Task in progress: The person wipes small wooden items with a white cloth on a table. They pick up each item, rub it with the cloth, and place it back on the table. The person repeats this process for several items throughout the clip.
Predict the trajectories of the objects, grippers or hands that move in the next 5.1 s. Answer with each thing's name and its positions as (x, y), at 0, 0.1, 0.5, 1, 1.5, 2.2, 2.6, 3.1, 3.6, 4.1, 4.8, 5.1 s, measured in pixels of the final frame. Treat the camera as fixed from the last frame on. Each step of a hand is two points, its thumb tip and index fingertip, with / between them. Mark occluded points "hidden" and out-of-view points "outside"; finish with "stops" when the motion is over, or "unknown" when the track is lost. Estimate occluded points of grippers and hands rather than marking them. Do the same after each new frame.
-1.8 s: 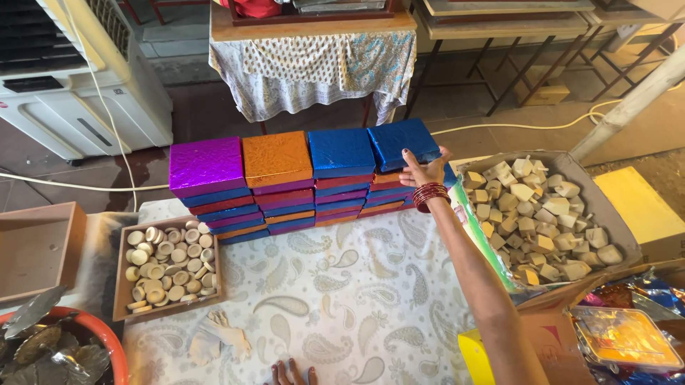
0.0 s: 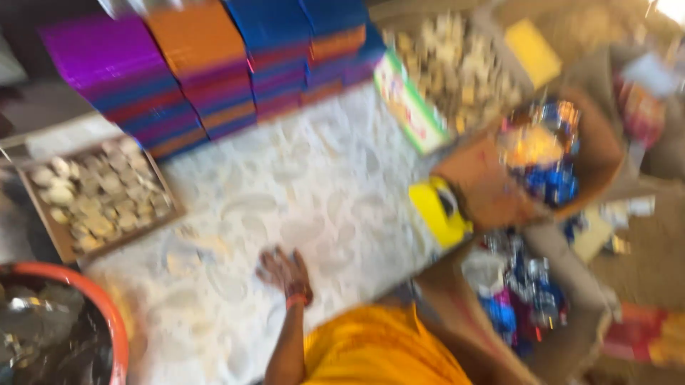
white wiping cloth: (196, 251) (196, 251) (196, 251) (196, 251) (255, 245) (279, 241) (288, 244) (288, 244) (285, 243) (288, 245) (303, 242) (323, 251)
wooden spinning top: hidden hidden hidden hidden hidden hidden hidden hidden (484, 106) (376, 212) (317, 220) (317, 220)
wooden spinning top: hidden hidden hidden hidden hidden hidden hidden hidden (474, 109) (383, 222) (350, 255) (361, 251)
left hand: (297, 250)/(278, 245) (296, 253)/(282, 241) (300, 345)/(300, 320) (248, 276)/(224, 245) (281, 262)/(259, 243) (323, 267)/(296, 238) (328, 274)/(303, 241) (329, 272)/(303, 241) (327, 271)/(302, 242) (328, 274)/(303, 244) (335, 274)/(312, 243) (341, 263)/(331, 260)

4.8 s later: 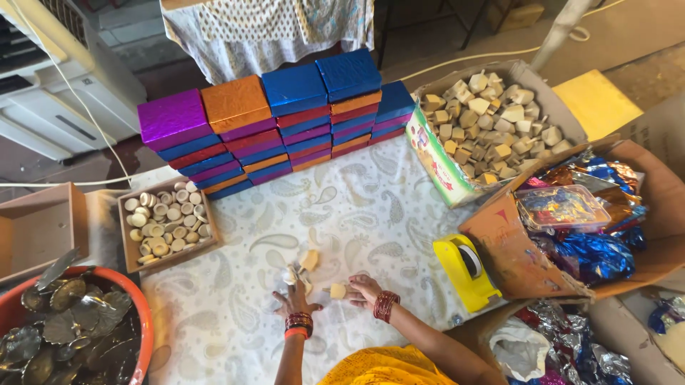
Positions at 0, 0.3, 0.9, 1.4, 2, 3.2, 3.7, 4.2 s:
white wiping cloth: (296, 278) (313, 289) (368, 310) (377, 297) (310, 280) (339, 279) (339, 284) (345, 292)
wooden spinning top: (337, 291) (344, 287) (340, 299) (343, 292) hidden (332, 300) (334, 315) (332, 321)
left hand: (321, 311)/(299, 280) (325, 299)/(316, 297) (341, 307)/(338, 292) (354, 294)/(339, 288) (305, 281)/(312, 275) (328, 295)/(335, 288) (322, 302)/(328, 294) (322, 307)/(322, 300)
right hand: (351, 283)/(350, 279) (352, 295)/(350, 290) (376, 302)/(371, 297) (389, 291)/(385, 281) (315, 299)/(321, 269) (345, 275)/(344, 255) (347, 279)/(342, 271) (341, 284)/(332, 288)

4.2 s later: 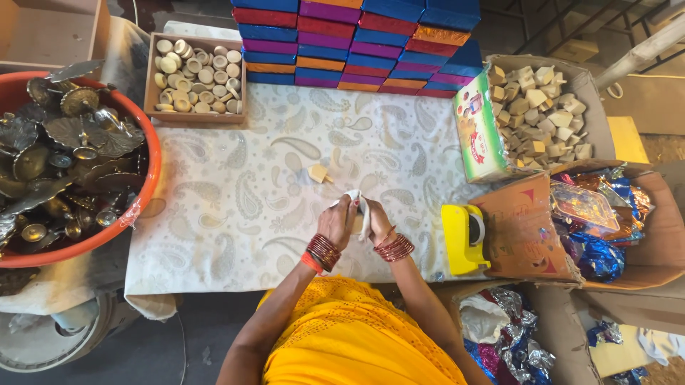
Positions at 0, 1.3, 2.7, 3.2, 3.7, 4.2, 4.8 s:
white wiping cloth: (361, 210) (341, 201) (358, 205) (357, 205) (357, 204) (356, 204) (358, 196)
left hand: (353, 204)/(351, 201) (325, 196)/(336, 199) (337, 197)/(352, 202) (339, 198)/(355, 199) (341, 200)/(355, 200) (340, 198)/(347, 199) (336, 199)/(350, 202)
right hand: (362, 199)/(350, 202) (335, 211)/(345, 194) (371, 193)/(356, 193) (371, 193)/(359, 202) (369, 203)/(363, 197) (356, 215)/(364, 197) (366, 213)/(361, 201)

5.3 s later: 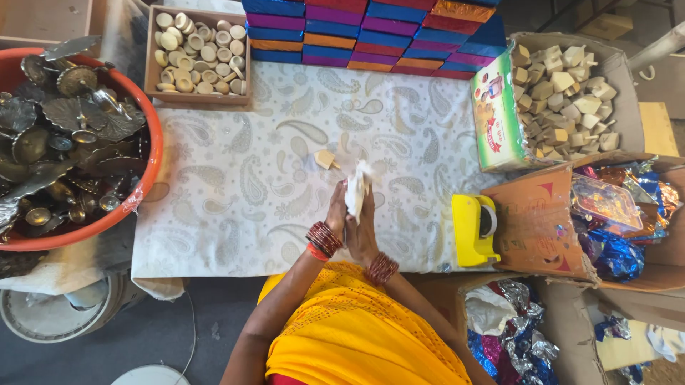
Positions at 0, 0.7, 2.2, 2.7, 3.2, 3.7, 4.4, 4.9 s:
right hand: (349, 218)/(358, 184) (366, 195)/(377, 177) (350, 206)/(349, 182) (354, 195)/(363, 172) (348, 218)/(360, 197) (370, 187)/(372, 176) (356, 207)/(363, 185) (353, 204)/(361, 185)

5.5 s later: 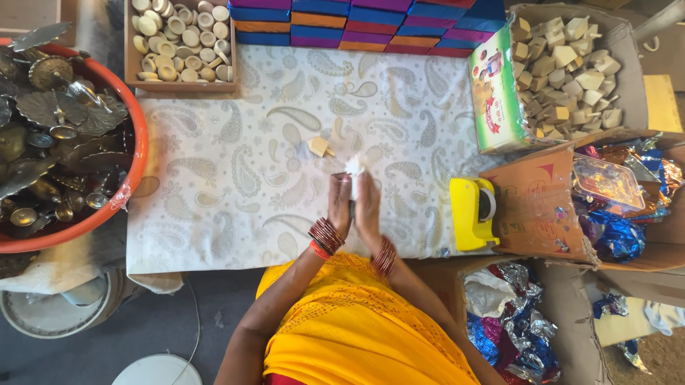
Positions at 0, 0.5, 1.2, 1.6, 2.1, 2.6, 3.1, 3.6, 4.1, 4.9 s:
white wiping cloth: (354, 172) (357, 173) (364, 151) (360, 148) (363, 153) (376, 163) (365, 161) (370, 157) (369, 158) (371, 170)
wooden spinning top: hidden hidden hidden (366, 168) (372, 168) (374, 175) (376, 181) (374, 188) (375, 184) hidden
left hand: (343, 180)/(351, 177) (352, 184)/(357, 183) (354, 162)/(360, 162) (359, 157)/(361, 160) (369, 158)/(367, 159) (370, 164)/(377, 162) (364, 170)/(367, 172) (369, 174)/(374, 176) (364, 172)/(367, 174) (358, 175)/(359, 177)
right hand: (363, 176)/(360, 181) (369, 170)/(362, 170) (371, 155)/(366, 151) (373, 148)/(362, 153) (374, 152)/(362, 155) (390, 158)/(368, 157) (386, 165)/(370, 168) (384, 155)/(370, 160) (387, 153)/(374, 162) (371, 189)/(365, 174)

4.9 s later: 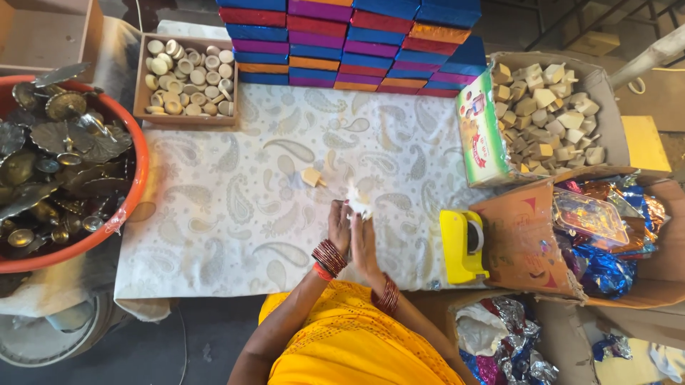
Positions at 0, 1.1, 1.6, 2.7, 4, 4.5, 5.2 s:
right hand: (358, 219)/(354, 205) (362, 213)/(352, 208) (364, 216)/(356, 213) (355, 208)/(354, 202) (371, 203)/(356, 212) (374, 194)/(361, 193) (379, 201)/(370, 206)

